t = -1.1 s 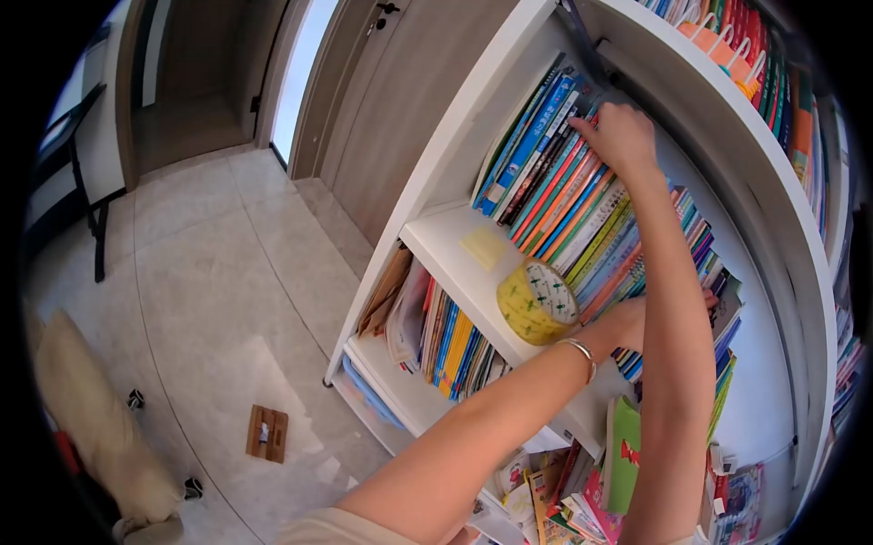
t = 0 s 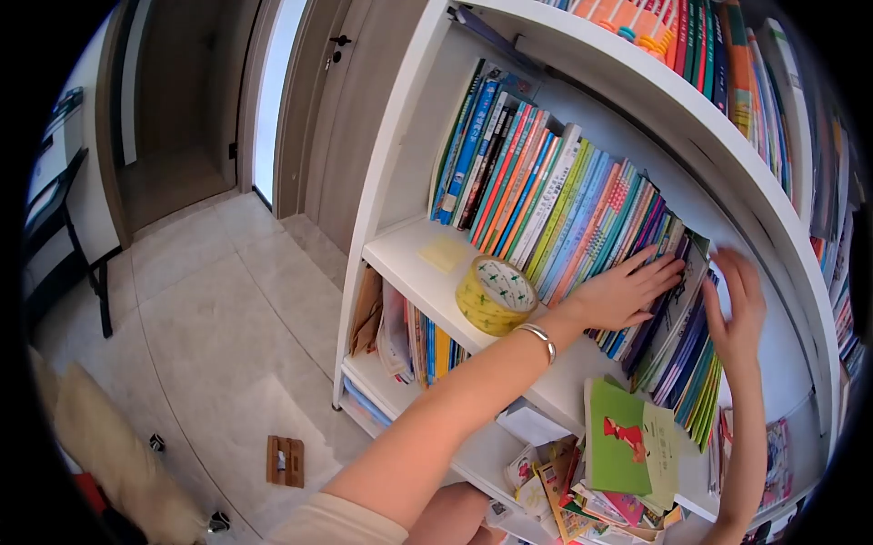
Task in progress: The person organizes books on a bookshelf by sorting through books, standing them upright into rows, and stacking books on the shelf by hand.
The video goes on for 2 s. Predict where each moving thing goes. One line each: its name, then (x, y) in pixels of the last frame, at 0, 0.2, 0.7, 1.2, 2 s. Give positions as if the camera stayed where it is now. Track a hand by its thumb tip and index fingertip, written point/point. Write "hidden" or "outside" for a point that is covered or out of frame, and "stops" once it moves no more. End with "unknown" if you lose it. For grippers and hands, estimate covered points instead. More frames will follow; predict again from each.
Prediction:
bunch of thin green and teal books: (701, 391) (701, 391) (711, 377) (715, 374) (691, 338)
left hand: (652, 318)/(676, 276) (659, 326)/(678, 272) (698, 330)/(689, 260) (691, 301)/(687, 242) (693, 286)/(692, 240)
right hand: (712, 282)/(718, 257) (754, 388)/(758, 374) (723, 391)/(705, 390) (714, 387)/(690, 384) (702, 358)/(679, 353)

